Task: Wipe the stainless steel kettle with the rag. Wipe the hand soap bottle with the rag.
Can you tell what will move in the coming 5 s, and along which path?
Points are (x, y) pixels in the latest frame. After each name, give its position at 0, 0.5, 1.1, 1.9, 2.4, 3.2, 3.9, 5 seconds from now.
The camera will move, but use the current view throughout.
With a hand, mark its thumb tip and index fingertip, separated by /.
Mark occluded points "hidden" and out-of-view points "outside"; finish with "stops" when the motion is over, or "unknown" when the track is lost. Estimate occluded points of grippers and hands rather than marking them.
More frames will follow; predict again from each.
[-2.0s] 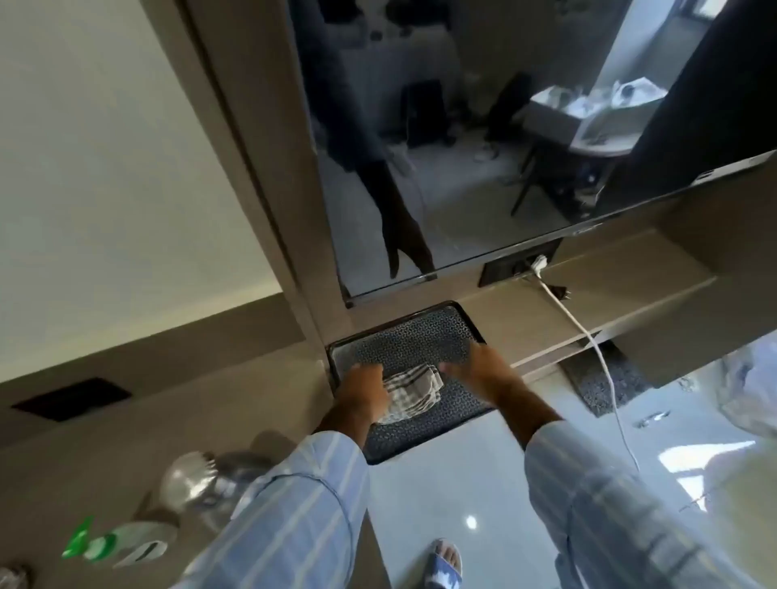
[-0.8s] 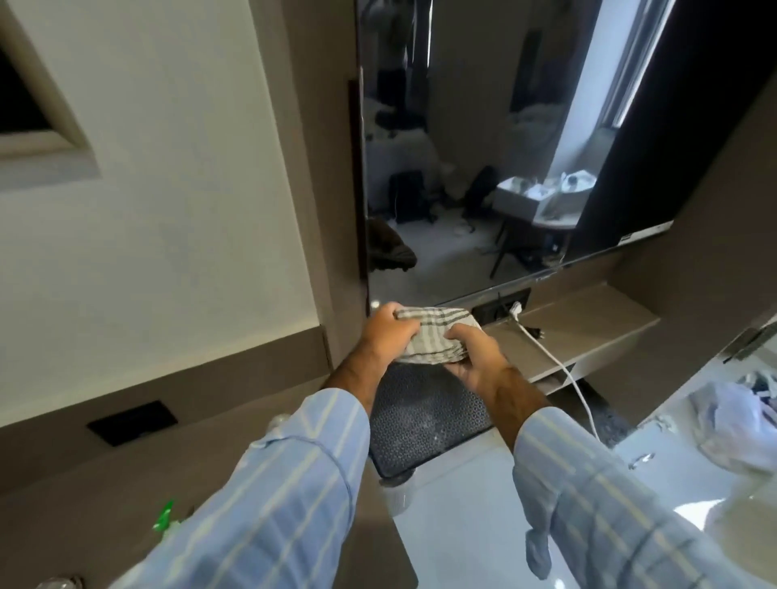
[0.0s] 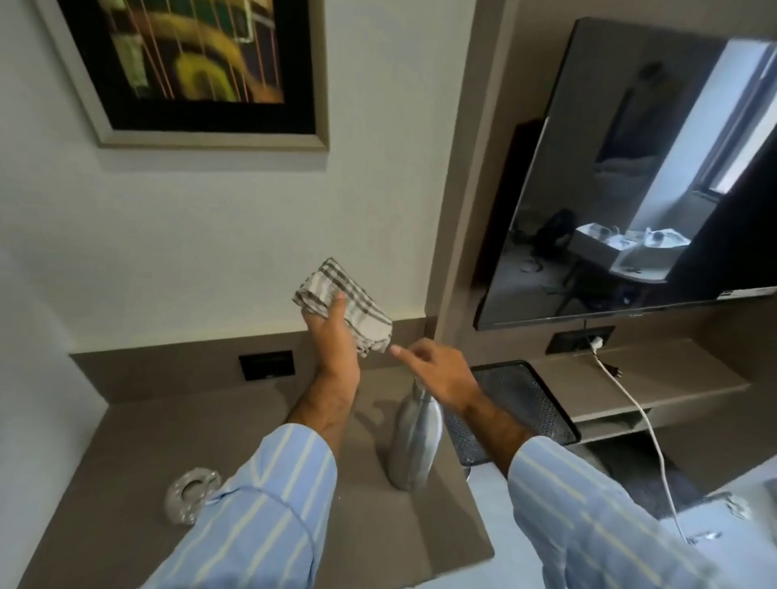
checkered cloth rag: (345, 306) (420, 388) (415, 422) (426, 366) (404, 380) (276, 374) (309, 432) (293, 361)
stainless steel bottle: (415, 437) (435, 424) (446, 411) (445, 421) (431, 428) (420, 420) stops
hand soap bottle with green pump: (311, 454) (311, 454) (311, 454) (311, 454) (311, 454) (311, 454) (298, 470) (296, 421)
left hand: (345, 299)/(329, 292) (430, 401)/(423, 379) (423, 425)/(413, 411) (425, 387)/(441, 384) (414, 394)/(419, 385) (271, 366)/(281, 362) (291, 439)/(305, 404) (278, 377)/(285, 348)
right hand: (394, 349)/(406, 366) (439, 361)/(429, 352) (461, 358)/(456, 336) (451, 361)/(441, 339) (424, 369)/(413, 348) (341, 410)/(347, 384) (289, 471)/(286, 456) (278, 417)/(288, 400)

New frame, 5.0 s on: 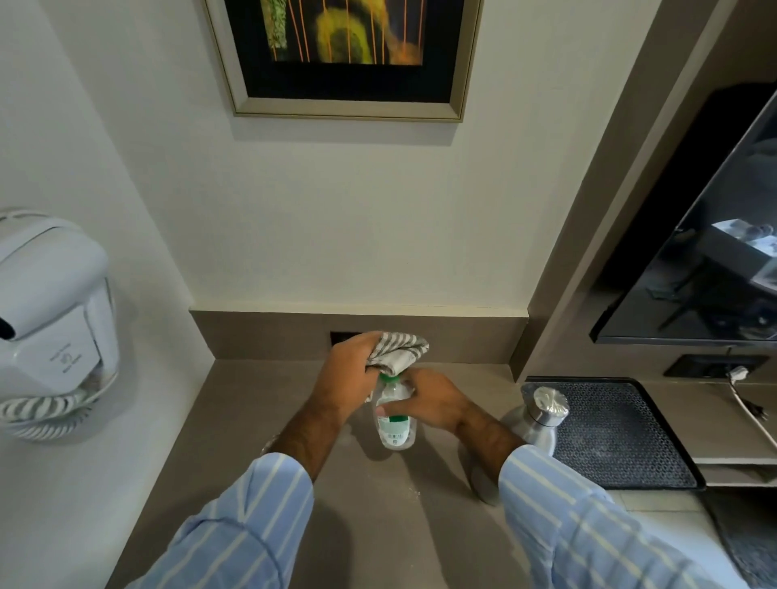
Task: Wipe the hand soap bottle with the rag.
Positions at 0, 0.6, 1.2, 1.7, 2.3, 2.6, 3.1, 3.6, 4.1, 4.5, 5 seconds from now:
checkered cloth rag: (396, 352) (393, 349) (377, 334) (388, 330) (378, 340) (381, 309) (363, 431) (412, 452) outside (362, 471) (359, 490)
hand soap bottle with green pump: (395, 415) (378, 418) (410, 335) (402, 367) (408, 345) (409, 339) (434, 364) (429, 393) (415, 427) (398, 456) (386, 461)
left hand: (380, 367)/(389, 338) (379, 358)/(386, 335) (389, 342)/(397, 335) (390, 339)/(397, 322) (388, 342)/(396, 332) (391, 312)/(406, 313) (370, 442)/(359, 442) (421, 463)/(429, 449) outside (354, 466)/(372, 462) (353, 475)/(365, 482)
right hand: (377, 409)/(384, 389) (364, 410)/(370, 394) (396, 333)/(401, 324) (399, 336)/(380, 331) (408, 336)/(406, 318) (408, 325)/(418, 310) (423, 366)/(438, 339) (422, 391)/(435, 362) (409, 429)/(420, 403) (403, 472)/(402, 441) (422, 482)/(423, 462)

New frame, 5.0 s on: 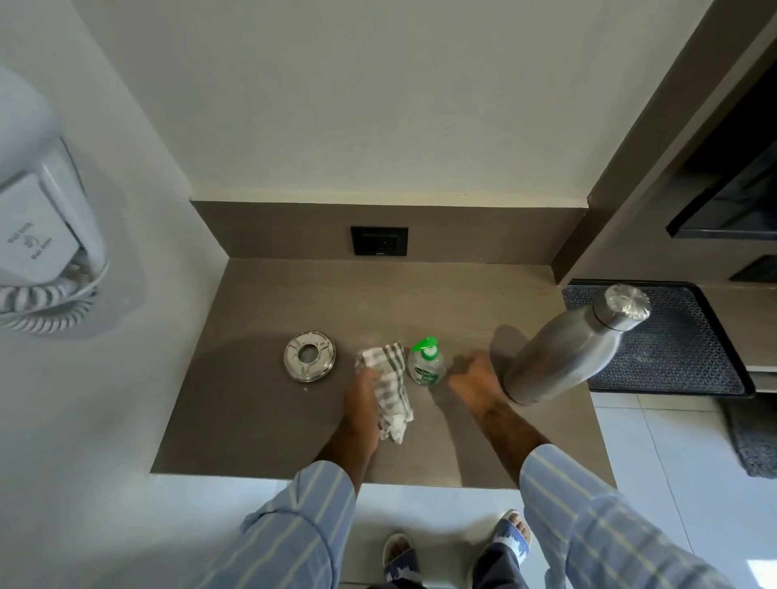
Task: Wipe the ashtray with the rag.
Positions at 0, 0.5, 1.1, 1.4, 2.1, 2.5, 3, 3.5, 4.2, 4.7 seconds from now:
checkered cloth rag: (387, 389) (252, 362) (285, 352) (294, 308) (295, 286) (298, 314) (236, 376) (307, 351) (309, 365) (317, 530)
round metal ashtray: (310, 356) (310, 356) (309, 367) (306, 341) (318, 313) (320, 329) (363, 270) (355, 279) (360, 287) (305, 331)
left hand: (381, 374)/(394, 381) (255, 351)/(254, 358) (285, 335)/(301, 341) (300, 319)/(309, 315) (302, 306)/(318, 301) (307, 326)/(318, 325) (257, 367)/(244, 368) (325, 379)/(320, 368) (325, 377)/(322, 365) (308, 482)/(310, 495)
right hand: (453, 383)/(454, 363) (339, 361)/(338, 368) (313, 329)/(285, 350) (314, 308)/(280, 320) (324, 270)/(284, 293) (321, 293)/(287, 309) (378, 232)/(356, 251) (362, 241)/(344, 266) (358, 257)/(350, 273) (312, 326)/(303, 327)

